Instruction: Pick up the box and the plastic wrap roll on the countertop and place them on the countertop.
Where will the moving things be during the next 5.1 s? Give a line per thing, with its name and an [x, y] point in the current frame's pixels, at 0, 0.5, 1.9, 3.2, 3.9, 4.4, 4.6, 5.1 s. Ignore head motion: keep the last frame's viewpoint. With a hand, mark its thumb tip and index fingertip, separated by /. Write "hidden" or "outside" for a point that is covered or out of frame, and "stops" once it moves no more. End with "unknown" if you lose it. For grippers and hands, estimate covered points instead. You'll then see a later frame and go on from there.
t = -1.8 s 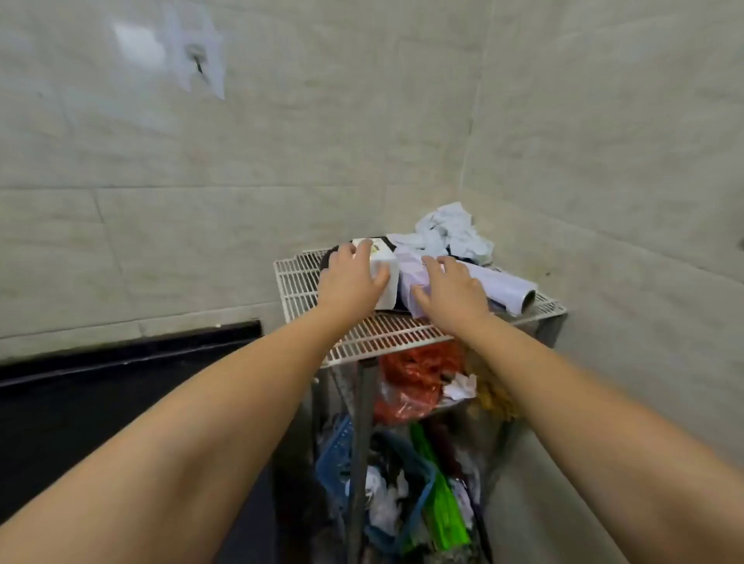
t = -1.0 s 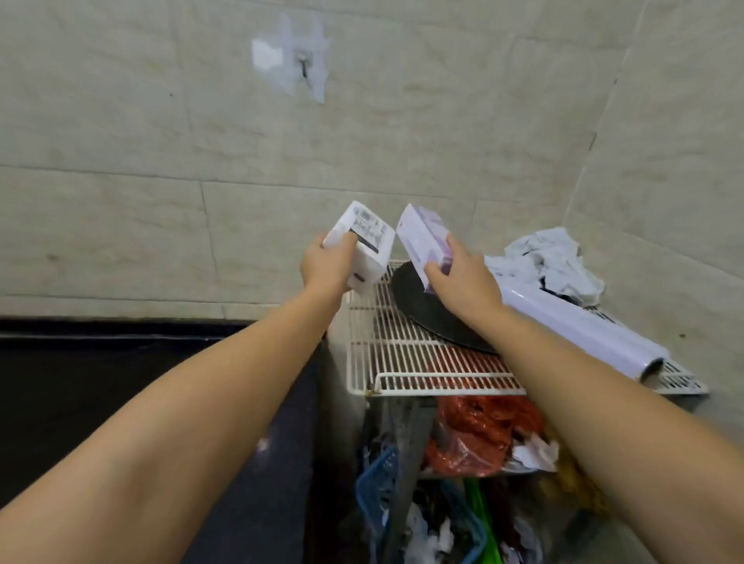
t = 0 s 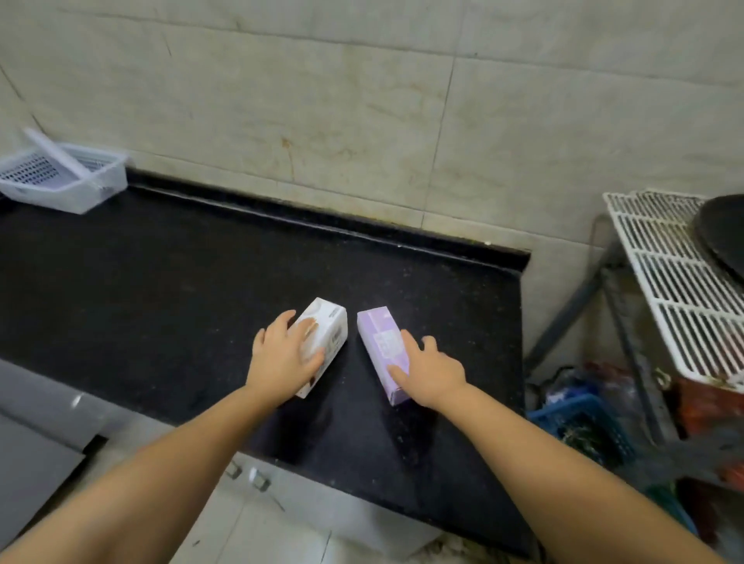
white rectangular tissue pack: [321, 340] [316, 354] [316, 354] [316, 354] hidden hidden hidden hidden
purple cardboard box: [385, 352] hidden [420, 360] [151, 320] outside outside [2, 233] [33, 236]
thick plastic wrap roll: outside outside [704, 156] [296, 292] outside [49, 237] [64, 231] [68, 229]
printed paper wrapper: outside outside [709, 184] [311, 302] [20, 300] [65, 248] [77, 244] [80, 232]
left hand: [320, 351]/[309, 321] outside [496, 228]/[496, 234] [175, 314]/[120, 282] outside outside [16, 254]/[28, 222] [54, 246]/[62, 226]
right hand: [391, 361]/[405, 324] outside [616, 126]/[616, 135] [261, 279]/[292, 264] [15, 290]/[65, 271] [71, 243]/[109, 236] [90, 241]/[122, 237] [92, 246]/[125, 243]

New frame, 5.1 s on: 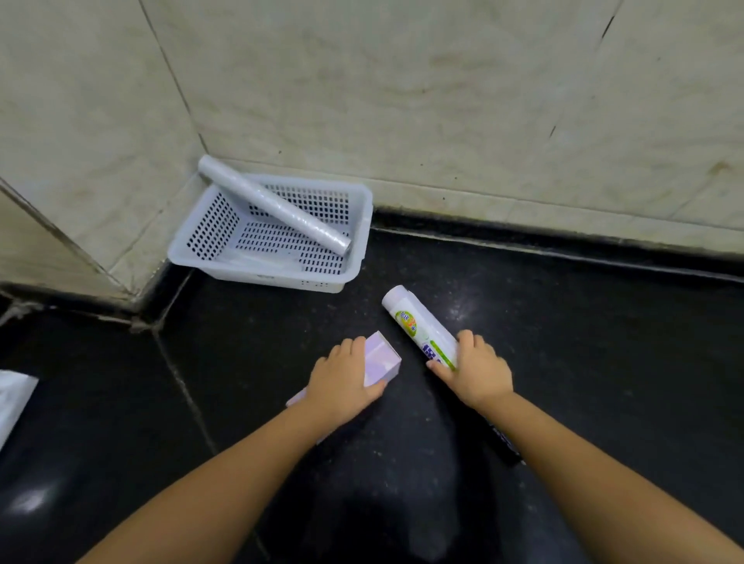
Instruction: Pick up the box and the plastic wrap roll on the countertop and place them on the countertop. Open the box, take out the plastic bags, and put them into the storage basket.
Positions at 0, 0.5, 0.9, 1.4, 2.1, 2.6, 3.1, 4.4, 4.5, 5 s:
purple cardboard box: [360, 367] [393, 343] [437, 330] [393, 317] [446, 312] [445, 292] [461, 289] [383, 341] [359, 348] [308, 397]
thick plastic wrap roll: [445, 361] [467, 378] stops
printed paper wrapper: [439, 354] [500, 427] stops
folded blue-striped plastic bags: hidden hidden hidden hidden hidden hidden [493, 303] [482, 337] [465, 326] [341, 246]
left hand: [387, 374]/[364, 333] [418, 365]/[405, 306] [464, 363]/[459, 303] [457, 352]/[454, 291] [474, 345]/[473, 271] [472, 321]/[459, 248] [483, 326]/[491, 250] [437, 347]/[432, 290] [413, 357]/[402, 309] [309, 320]/[294, 279]
right hand: [428, 361]/[458, 344] [416, 341]/[432, 285] [454, 339]/[448, 284] [454, 319]/[436, 294] [481, 287]/[457, 275] [498, 309]/[487, 296] [512, 301]/[480, 247] [479, 332]/[456, 319] [490, 308]/[468, 309] [370, 243]/[356, 238]

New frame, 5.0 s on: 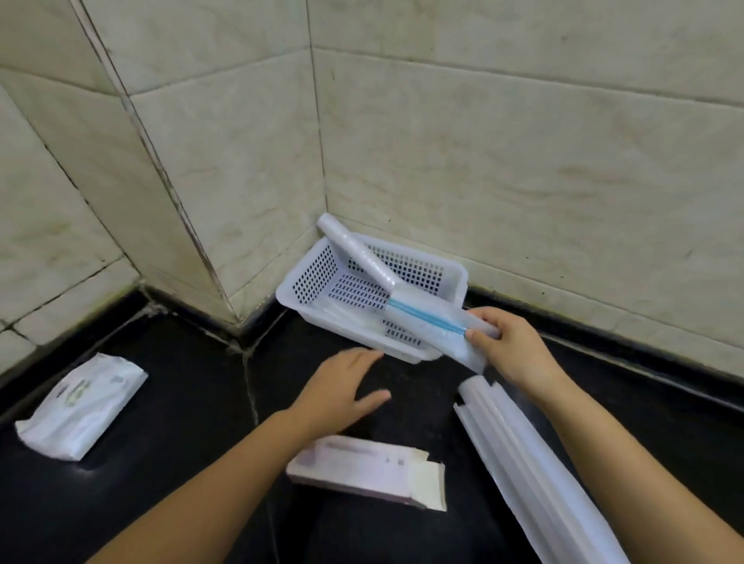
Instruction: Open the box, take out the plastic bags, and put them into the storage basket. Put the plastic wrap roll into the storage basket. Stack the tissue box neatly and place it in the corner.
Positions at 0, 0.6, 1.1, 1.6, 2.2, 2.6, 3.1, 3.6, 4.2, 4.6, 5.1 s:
thick plastic wrap roll: [535, 471] [535, 471] [535, 471] [508, 451] [498, 331] [366, 249] [355, 284] stops
printed paper wrapper: [511, 479] [511, 479] [511, 479] [504, 497] [427, 434] [415, 423] stops
folded blue-striped plastic bags: [437, 327] [342, 310] [346, 305] stops
left hand: [388, 391]/[381, 344] [345, 358]/[343, 322] [440, 387]/[449, 362] [463, 463]/[470, 470] [370, 387]/[379, 379] [356, 335]/[354, 323] [355, 335]/[352, 327] [569, 349]/[559, 338] outside outside outside
right hand: [466, 330]/[453, 323] [361, 328]/[358, 309] [497, 342]/[482, 341] [524, 490]/[538, 457] [491, 349]/[498, 308] [367, 262]/[375, 226] [364, 281]/[373, 251] [663, 362]/[677, 335] outside outside outside

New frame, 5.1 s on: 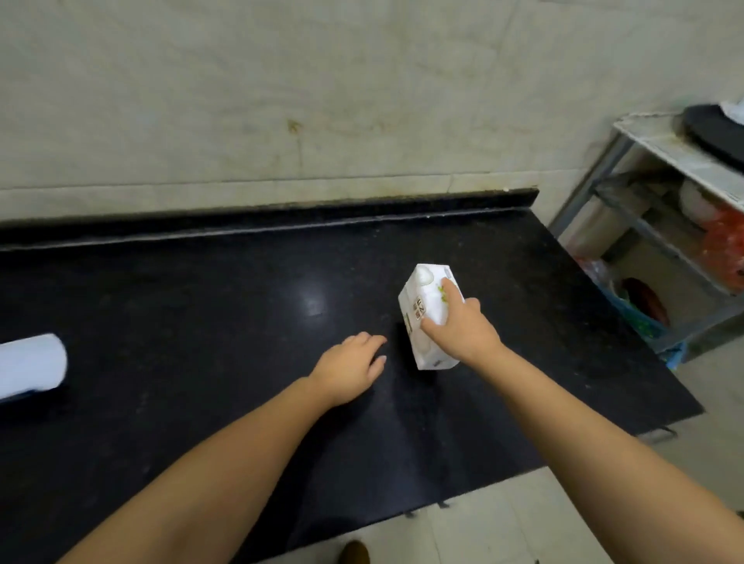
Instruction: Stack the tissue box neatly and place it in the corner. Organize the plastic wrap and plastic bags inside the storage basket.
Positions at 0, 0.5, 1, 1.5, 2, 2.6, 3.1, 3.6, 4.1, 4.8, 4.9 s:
white rectangular tissue pack: [429, 314] outside outside outside outside outside outside outside stops
left hand: [382, 355]/[383, 336] outside outside outside outside outside outside outside outside outside outside
right hand: [424, 317]/[445, 277] outside outside outside outside outside outside outside outside outside outside

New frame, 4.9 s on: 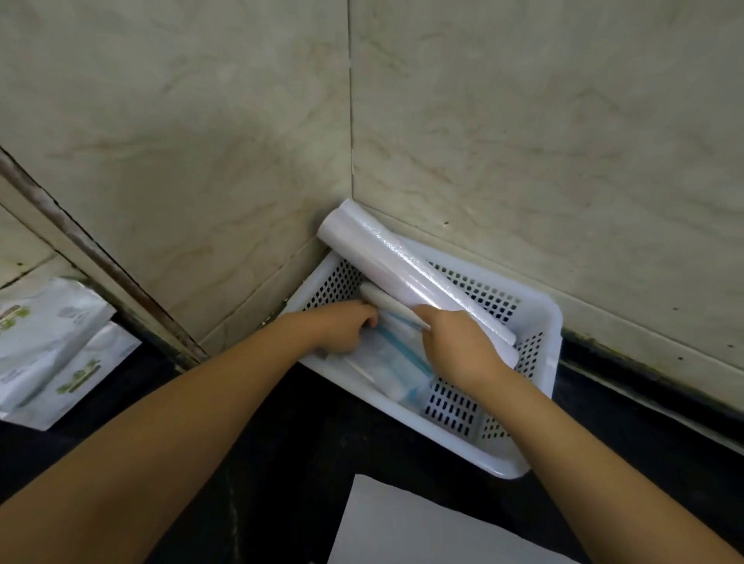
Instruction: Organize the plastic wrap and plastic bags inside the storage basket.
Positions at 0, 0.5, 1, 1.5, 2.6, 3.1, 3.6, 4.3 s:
thick plastic wrap roll: [409, 288] [409, 288] [409, 288] [409, 288] [409, 288] [402, 284] [424, 234] [421, 280]
folded blue-striped plastic bags: [394, 348] [390, 348] [398, 331] [412, 316] [385, 373] [392, 375] stops
thin plastic wrap roll: [429, 272] [429, 272] [429, 272] [429, 272] [429, 272] [429, 272] [412, 294] [408, 306]
left hand: [350, 333]/[369, 330] [369, 310]/[373, 319] [379, 294]/[390, 290] [382, 379]/[378, 343] [361, 348]/[373, 337] [375, 332]/[394, 323] [393, 314]/[414, 269] [386, 336]/[416, 307]
right hand: [438, 331]/[407, 308] [436, 368]/[394, 314] [405, 334]/[406, 308] [441, 310]/[428, 297] [410, 352]/[419, 376] [426, 319]/[435, 281] [455, 281]/[461, 243] [505, 307]/[499, 269]

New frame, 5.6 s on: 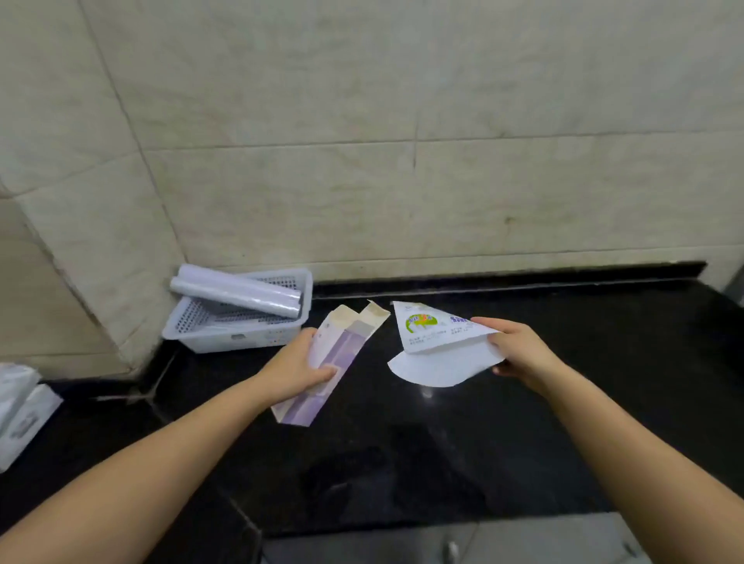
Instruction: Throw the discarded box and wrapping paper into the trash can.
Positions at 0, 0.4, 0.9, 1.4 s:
purple cardboard box: [327, 365] [647, 471] hidden hidden
printed paper wrapper: [442, 344] outside hidden hidden
left hand: [339, 369]/[327, 332] [676, 480]/[643, 425] unknown
right hand: [492, 347]/[463, 331] outside unknown

